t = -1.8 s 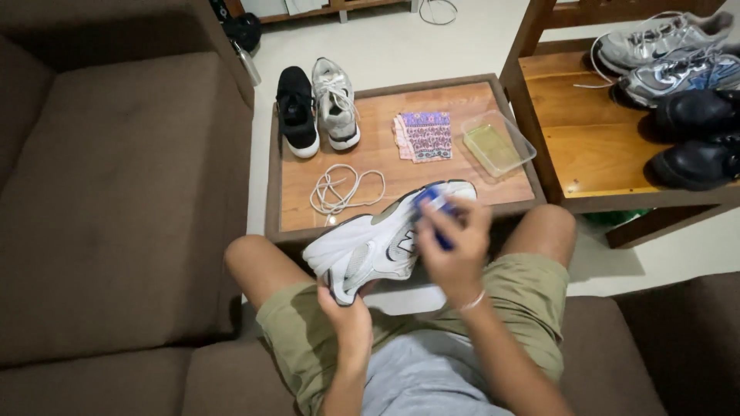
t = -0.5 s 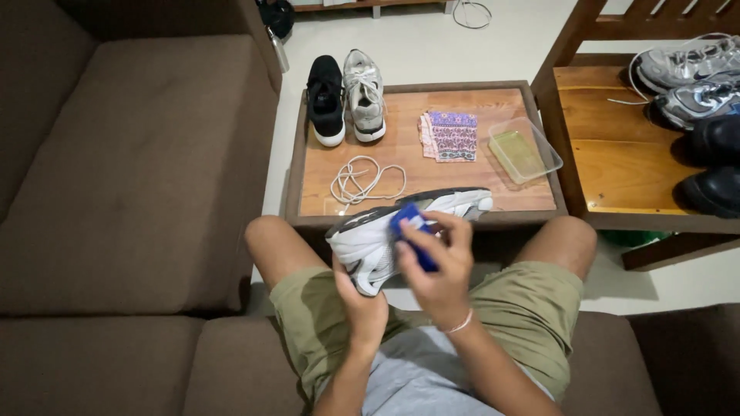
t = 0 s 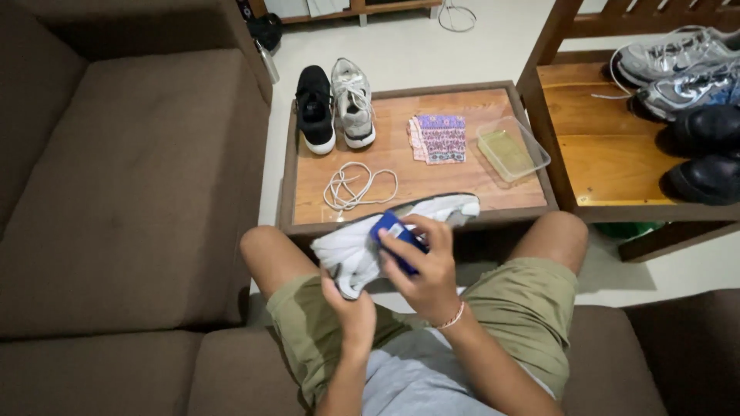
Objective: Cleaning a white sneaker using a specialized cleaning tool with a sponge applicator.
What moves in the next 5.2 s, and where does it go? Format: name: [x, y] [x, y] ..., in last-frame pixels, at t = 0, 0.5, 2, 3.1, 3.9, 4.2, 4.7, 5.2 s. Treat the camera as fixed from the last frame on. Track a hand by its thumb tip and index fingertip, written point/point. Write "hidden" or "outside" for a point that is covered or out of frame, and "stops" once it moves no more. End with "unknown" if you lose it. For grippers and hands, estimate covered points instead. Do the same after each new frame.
white New Balance sneaker: [372, 240] [382, 238] [406, 201] [404, 188] [423, 203] [428, 208] [422, 222] [413, 209]
blue shoe cleaning brush: [398, 240] [439, 218] [519, 138] [517, 137] [509, 166] [499, 185] [526, 176] [501, 193]
left hand: [356, 274]/[329, 249] [344, 270]/[330, 252] [377, 240]/[378, 243] [391, 215]/[368, 203] [402, 251]/[384, 258] [397, 255]/[372, 263] [374, 249]/[349, 260] [369, 239]/[344, 253]
right hand: [393, 243]/[390, 228] [430, 225]/[429, 208] [509, 142]/[516, 125] [512, 138]/[516, 126] [486, 174]/[487, 153] [489, 196]/[492, 172] [510, 184]/[517, 162] [491, 204]/[494, 182]

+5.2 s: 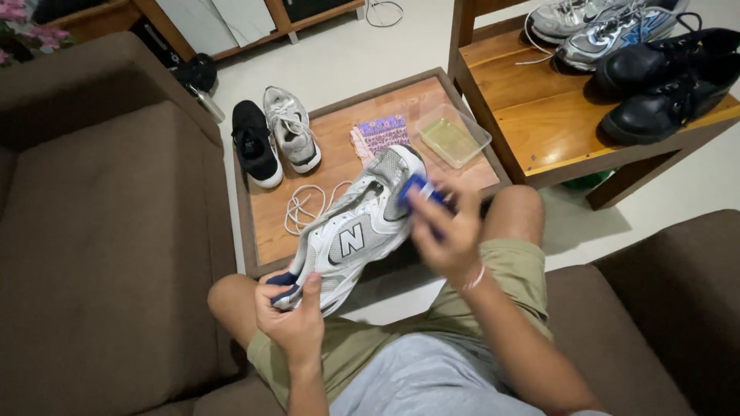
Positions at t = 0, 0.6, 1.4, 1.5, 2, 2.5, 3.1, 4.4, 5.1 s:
blue shoe cleaning brush: [424, 199] [420, 208] [420, 207] [442, 192] [428, 210] [392, 246] [449, 161] [418, 176] [439, 175]
left hand: [313, 274]/[292, 294] [323, 270]/[302, 290] [330, 275]/[306, 296] [330, 277]/[307, 298] [327, 278]/[302, 300] [344, 284]/[317, 304] [315, 277]/[292, 298] [332, 308]/[331, 325] [353, 307]/[339, 326]
right hand: [419, 210]/[412, 191] [411, 223]/[405, 207] [412, 223]/[405, 206] [432, 200]/[433, 180] [421, 223]/[422, 202] [390, 254]/[382, 237] [443, 167]/[444, 149] [406, 185]/[400, 164] [431, 180]/[429, 155]

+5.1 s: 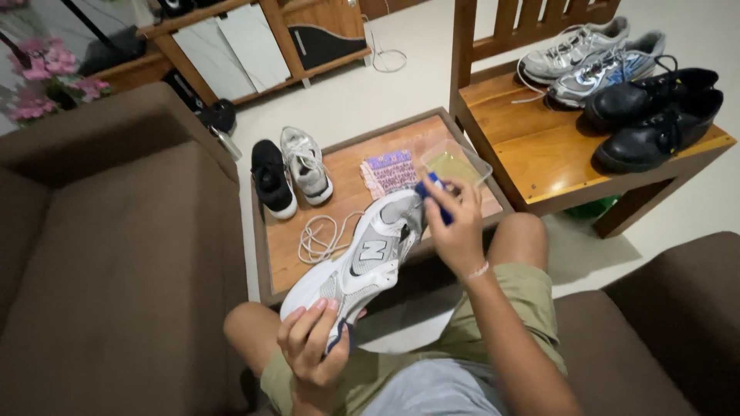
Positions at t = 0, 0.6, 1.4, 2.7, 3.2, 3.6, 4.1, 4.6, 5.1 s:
white New Balance sneaker: [360, 257] [361, 252] [367, 242] [366, 247] [369, 256] [347, 260] [361, 256] [365, 243] [366, 255]
blue shoe cleaning brush: [436, 195] [431, 201] [421, 226] [374, 294] [388, 249] [456, 157] [393, 243] [376, 274] [374, 246]
left hand: [358, 316]/[345, 334] [336, 297]/[315, 316] [333, 278]/[322, 300] [336, 280]/[335, 304] [335, 280]/[338, 298] [315, 281]/[323, 292] [337, 268]/[340, 283] [341, 249]/[350, 272] [348, 250]/[350, 278]
right hand: [429, 200]/[427, 178] [419, 212]/[417, 192] [413, 241]/[410, 223] [372, 299]/[358, 288] [383, 266]/[370, 252] [452, 163]/[450, 150] [398, 254]/[393, 247] [376, 285]/[359, 274] [375, 255]/[362, 240]

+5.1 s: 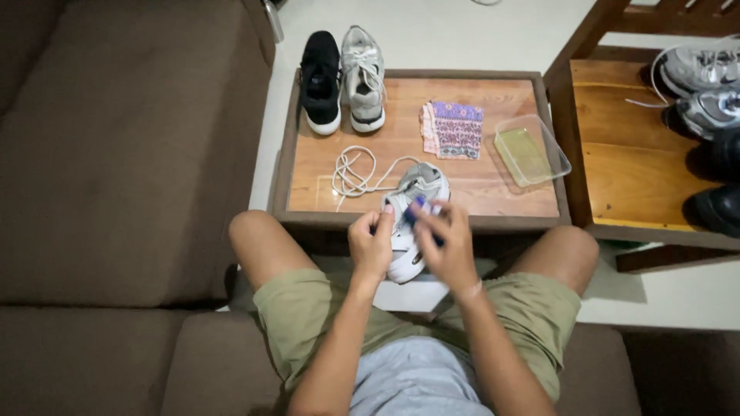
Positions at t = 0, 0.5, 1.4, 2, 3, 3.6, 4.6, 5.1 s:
white New Balance sneaker: [407, 220] [412, 228] [439, 199] [440, 179] [420, 181] [405, 194] [382, 167] [398, 200]
blue shoe cleaning brush: [423, 216] [436, 207] [467, 228] [475, 190] [457, 185] [441, 191] [535, 127] [531, 137]
left hand: [389, 207]/[381, 237] [388, 212]/[381, 241] [420, 175]/[421, 185] [437, 171]/[423, 157] [423, 172]/[388, 162] [421, 201]/[377, 174] [392, 184]/[330, 150] [356, 193]/[344, 187]
right hand: [419, 226]/[413, 205] [432, 209]/[428, 193] [462, 250]/[461, 216] [461, 203]/[498, 172] [453, 193]/[466, 161] [442, 201]/[449, 169] [534, 134]/[548, 116] [524, 143]/[532, 129]

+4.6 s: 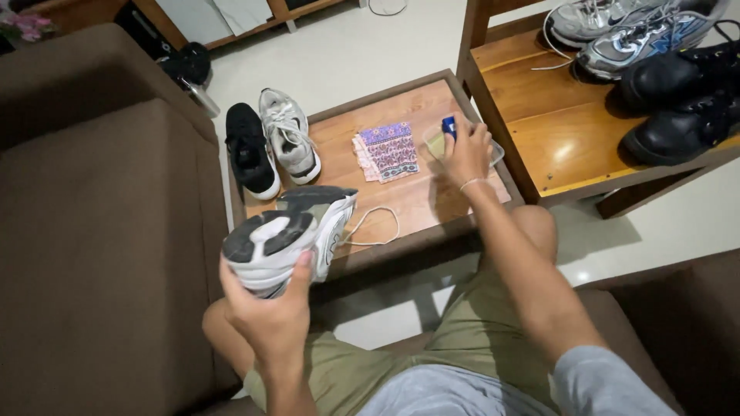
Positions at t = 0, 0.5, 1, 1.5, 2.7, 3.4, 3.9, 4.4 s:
white New Balance sneaker: [291, 237] [335, 250] [342, 249] [337, 250] [342, 265] [350, 252] [338, 269] [346, 266]
blue shoe cleaning brush: [449, 128] [453, 136] [387, 201] [364, 248] [393, 256] [358, 294] [385, 256] [407, 231]
left hand: [305, 250]/[236, 241] [289, 261]/[281, 255] [316, 249]/[299, 259] [318, 271]/[295, 267] [292, 303]/[284, 284] [296, 299]/[291, 282] [295, 291]/[278, 287] [300, 307]/[292, 288]
right hand: [450, 136]/[457, 114] [449, 143]/[451, 128] [389, 219]/[383, 205] [361, 265]/[349, 242] [384, 270]/[371, 253] [356, 303]/[340, 288] [371, 280]/[359, 268] [393, 250]/[388, 225]

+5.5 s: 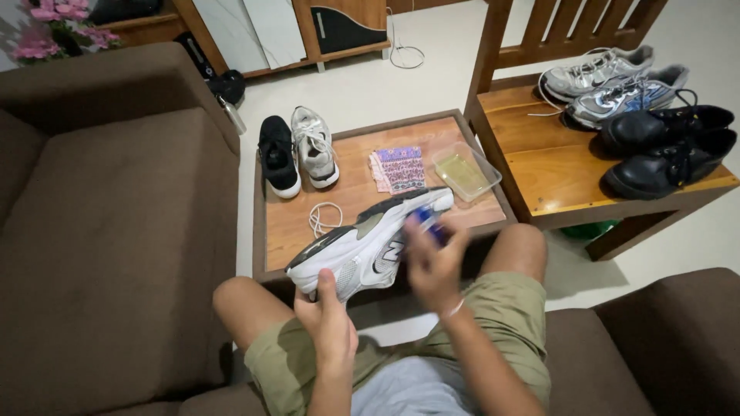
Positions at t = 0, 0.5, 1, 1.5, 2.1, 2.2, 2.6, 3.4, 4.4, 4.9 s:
white New Balance sneaker: [368, 243] [359, 249] [358, 257] [354, 245] [355, 217] [358, 209] [366, 188] [358, 197] [364, 185] [363, 186]
blue shoe cleaning brush: [428, 226] [435, 210] [426, 229] [384, 245] [470, 159] [473, 156] [468, 166] [386, 207] [383, 186] [384, 204]
left hand: [324, 268]/[312, 254] [341, 270]/[314, 256] [346, 275]/[315, 260] [342, 253]/[314, 246] [367, 213]/[313, 183] [368, 201]/[313, 167] [368, 210]/[332, 163] [338, 206]/[333, 167] [350, 199]/[346, 157] [343, 197]/[339, 156]
right hand: [415, 240]/[410, 221] [422, 230]/[417, 207] [412, 239]/[413, 216] [381, 252]/[380, 227] [462, 167]/[472, 146] [465, 162]/[474, 144] [463, 172]/[467, 157] [379, 212]/[379, 188] [377, 197]/[379, 173] [378, 213]/[381, 194]

